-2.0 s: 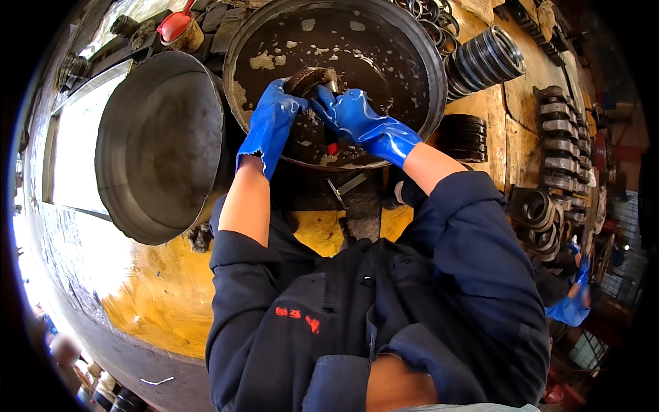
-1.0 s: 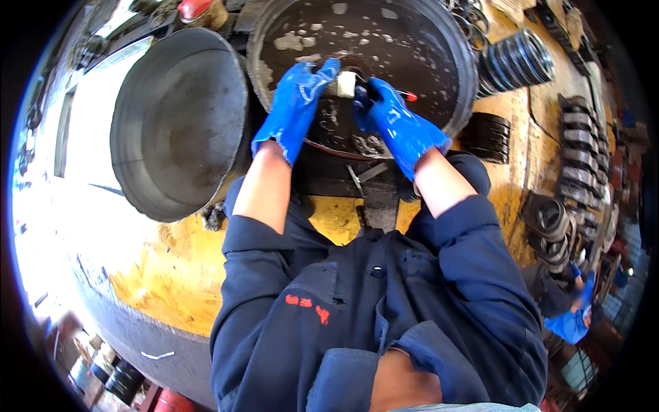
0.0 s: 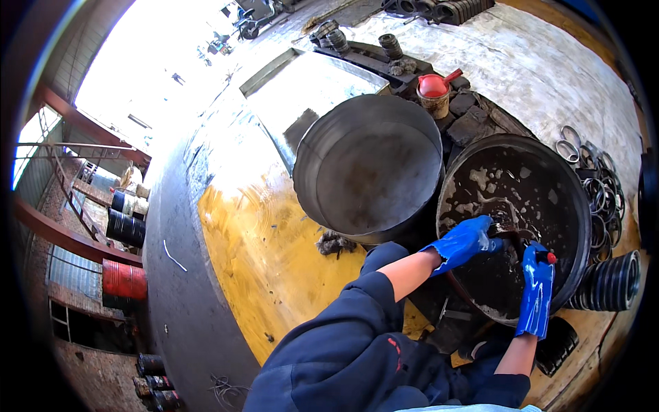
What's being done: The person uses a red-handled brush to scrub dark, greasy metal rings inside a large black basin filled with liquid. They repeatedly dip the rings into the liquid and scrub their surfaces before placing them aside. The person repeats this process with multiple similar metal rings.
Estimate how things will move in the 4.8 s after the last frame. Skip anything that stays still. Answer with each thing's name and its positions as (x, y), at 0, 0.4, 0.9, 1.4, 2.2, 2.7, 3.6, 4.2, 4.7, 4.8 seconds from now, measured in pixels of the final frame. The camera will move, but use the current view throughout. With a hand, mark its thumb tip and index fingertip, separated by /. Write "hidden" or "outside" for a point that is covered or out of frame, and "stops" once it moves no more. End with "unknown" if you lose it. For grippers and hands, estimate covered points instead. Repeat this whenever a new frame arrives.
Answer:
red-tipped black-handled brush: (533, 250) (547, 244) (542, 241) (534, 239) (493, 231) (499, 247) (488, 248) (519, 243) (501, 222) (486, 242)
dark metal half-ring: (505, 234) (510, 234) (501, 232) (493, 231) (477, 222) (482, 219) (477, 209) (473, 213) (462, 209) (469, 211)
left hand: (500, 245)/(493, 225) (502, 245)/(499, 237) (480, 248)/(490, 240) (473, 231)/(472, 232) (470, 219)/(477, 201) (479, 221)/(478, 225) (476, 195)/(479, 206) (473, 198)/(477, 210) (471, 187)/(478, 200) (472, 188)/(478, 200)
right hand: (532, 250)/(532, 246) (538, 238)/(537, 233) (539, 236)/(534, 238) (538, 238)/(532, 242) (484, 241)/(484, 242) (495, 251)/(496, 252) (480, 248)/(481, 234) (521, 237)/(515, 240) (491, 216)/(489, 217) (476, 236)/(477, 230)

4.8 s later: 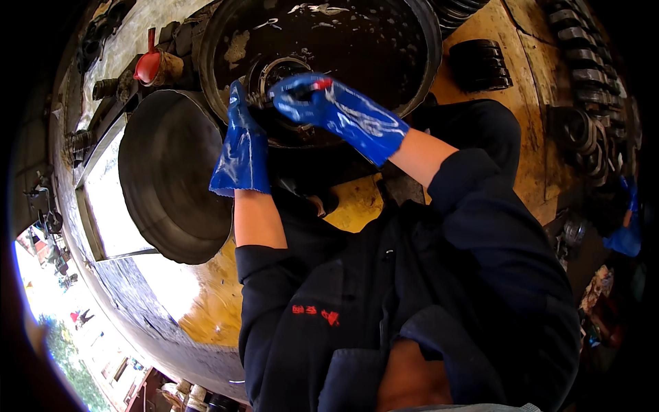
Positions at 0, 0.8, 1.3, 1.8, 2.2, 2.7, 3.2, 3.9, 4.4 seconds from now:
red-tipped black-handled brush: (295, 93) (330, 70) (303, 119) (329, 124) (328, 114) (333, 83) (311, 92) (313, 55) (274, 89)
left hand: (232, 83)/(255, 78) (240, 84)/(254, 79) (249, 99)/(247, 84) (240, 84)/(258, 86) (240, 82)/(259, 84) (242, 81)/(261, 82) (246, 111)/(233, 86) (247, 96)/(250, 84) (237, 86)/(260, 79)
right hand: (278, 104)/(274, 98) (311, 81)/(311, 78) (293, 126)/(284, 119) (323, 127)/(312, 121) (321, 120)/(309, 116) (332, 88)/(333, 82) (299, 103)/(294, 95) (302, 53)/(297, 62) (270, 89)/(265, 79)

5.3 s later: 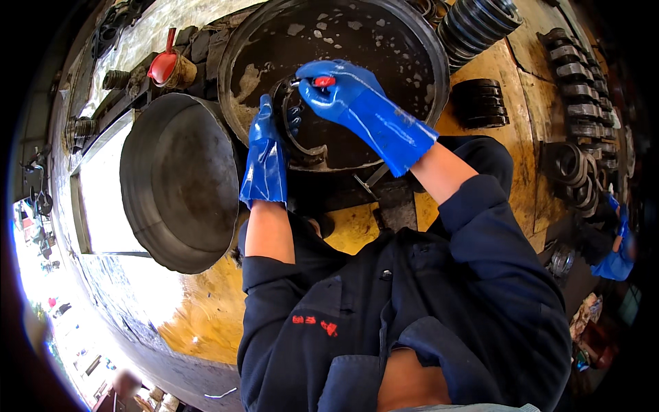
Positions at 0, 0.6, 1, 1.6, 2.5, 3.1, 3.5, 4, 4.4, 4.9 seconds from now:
red-tipped black-handled brush: (307, 82) (304, 82) (343, 91) (331, 69) (331, 59) (302, 79) (300, 76) (307, 71) (349, 76) (326, 116)
dark metal half-ring: (280, 122) (275, 123) (281, 115) (279, 112) (286, 109) (288, 116) (285, 120) (283, 118) (286, 113) (279, 115)
left hand: (262, 95)/(281, 91) (257, 100)/(277, 98) (264, 97)/(286, 98) (256, 103)/(277, 96) (263, 97)/(289, 93) (269, 96)/(290, 93) (265, 96)/(286, 94) (265, 94)/(285, 94) (267, 92)/(284, 88) (247, 101)/(274, 98)
right hand: (302, 86)/(301, 74) (305, 85)/(305, 77) (337, 98)/(331, 93) (324, 66)/(326, 77) (319, 60)/(320, 72) (302, 81)/(304, 80) (299, 79)/(308, 78) (305, 74)/(310, 72) (348, 73)/(356, 69) (316, 127)/(303, 119)

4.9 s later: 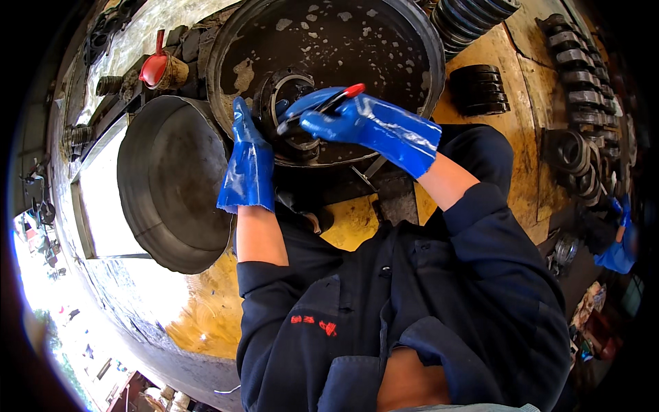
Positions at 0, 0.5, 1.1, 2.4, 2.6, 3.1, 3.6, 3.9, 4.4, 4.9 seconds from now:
red-tipped black-handled brush: (317, 109) (337, 59) (354, 73) (317, 72) (318, 62) (359, 60) (351, 40) (352, 29) (348, 37) (343, 50)
dark metal half-ring: (271, 109) (276, 108) (296, 104) (276, 115) (270, 112) (304, 91) (314, 93) (298, 99) (302, 87) (271, 87)
left hand: (236, 98)/(265, 93) (246, 99)/(272, 92) (296, 85)/(279, 81) (286, 135)/(272, 113) (291, 135)/(274, 113) (314, 120)/(296, 99) (328, 120)/(311, 99) (319, 120)/(300, 98) (309, 119)/(284, 97) (283, 104)/(263, 95)
right hand: (307, 121)/(294, 114) (327, 65)/(326, 74) (350, 76)/(349, 82) (301, 82)/(296, 85) (309, 63)/(305, 74) (351, 57)/(349, 69) (331, 45)/(334, 54) (336, 40)/(334, 51) (339, 39)/(338, 46) (338, 60)/(335, 67)

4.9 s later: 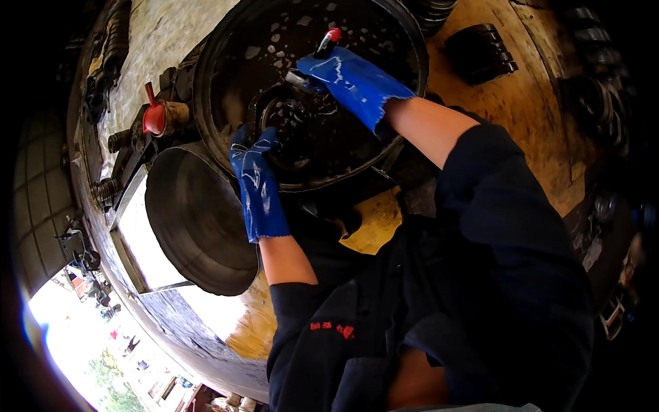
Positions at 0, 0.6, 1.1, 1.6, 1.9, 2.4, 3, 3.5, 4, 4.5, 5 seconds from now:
red-tipped black-handled brush: (313, 62) (307, 62) (338, 75) (336, 67) (336, 63) (305, 72) (305, 56) (283, 48) (323, 61) (272, 112) (311, 34)
dark metal half-ring: (259, 115) (265, 119) (281, 110) (287, 122) (272, 117) (269, 123) (279, 126) (282, 120) (288, 120) (300, 144) (299, 113)
left hand: (274, 130)/(255, 124) (278, 132)/(265, 124) (290, 115)/(272, 113) (288, 105)/(292, 91) (296, 145)/(279, 127) (296, 152)/(278, 134) (310, 140)/(294, 122) (311, 143)/(293, 124) (316, 139)/(300, 120) (320, 142)/(305, 122) (331, 143)/(319, 126)
right hand: (310, 75)/(312, 80) (292, 77)/(292, 83) (326, 72)/(326, 81) (331, 66)/(328, 72) (329, 71)/(322, 77) (290, 88)/(291, 89) (293, 73)/(305, 80) (273, 60)/(287, 61) (321, 60)/(331, 69) (259, 116)/(277, 110) (301, 36)/(313, 40)

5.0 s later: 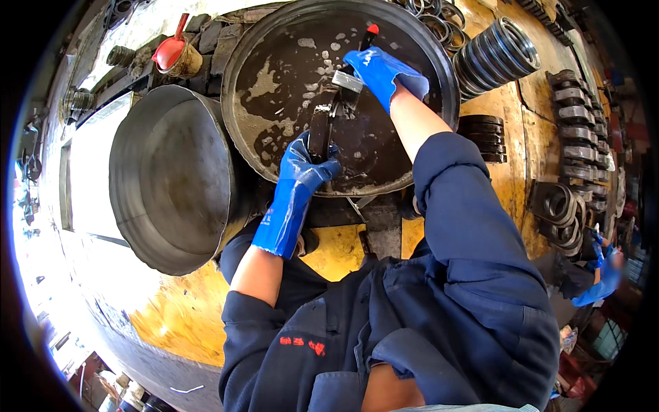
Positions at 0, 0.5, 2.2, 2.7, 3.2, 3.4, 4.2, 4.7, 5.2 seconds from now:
red-tipped black-handled brush: (357, 61) (363, 80) (382, 105) (389, 99) (334, 91) (361, 74) (329, 90) (351, 79) (318, 89)
dark metal half-ring: (321, 124) (327, 123) (329, 128) (305, 137) (295, 137) (313, 116) (269, 132) (286, 116) (278, 133)
left hand: (338, 163)/(333, 144) (337, 143)/(321, 115) (323, 123)/(323, 108) (313, 115)/(314, 108) (313, 141)/(305, 122) (317, 143)/(299, 120) (284, 144)/(279, 135) (294, 129)/(283, 125) (289, 131)/(283, 125)
right hand: (350, 58)/(355, 66) (354, 74)/(358, 82) (368, 106)/(370, 103) (386, 101)/(384, 103) (330, 91)/(331, 103) (355, 77)/(350, 92) (325, 92)/(325, 107) (335, 81)/(334, 97) (327, 94)/(325, 107)

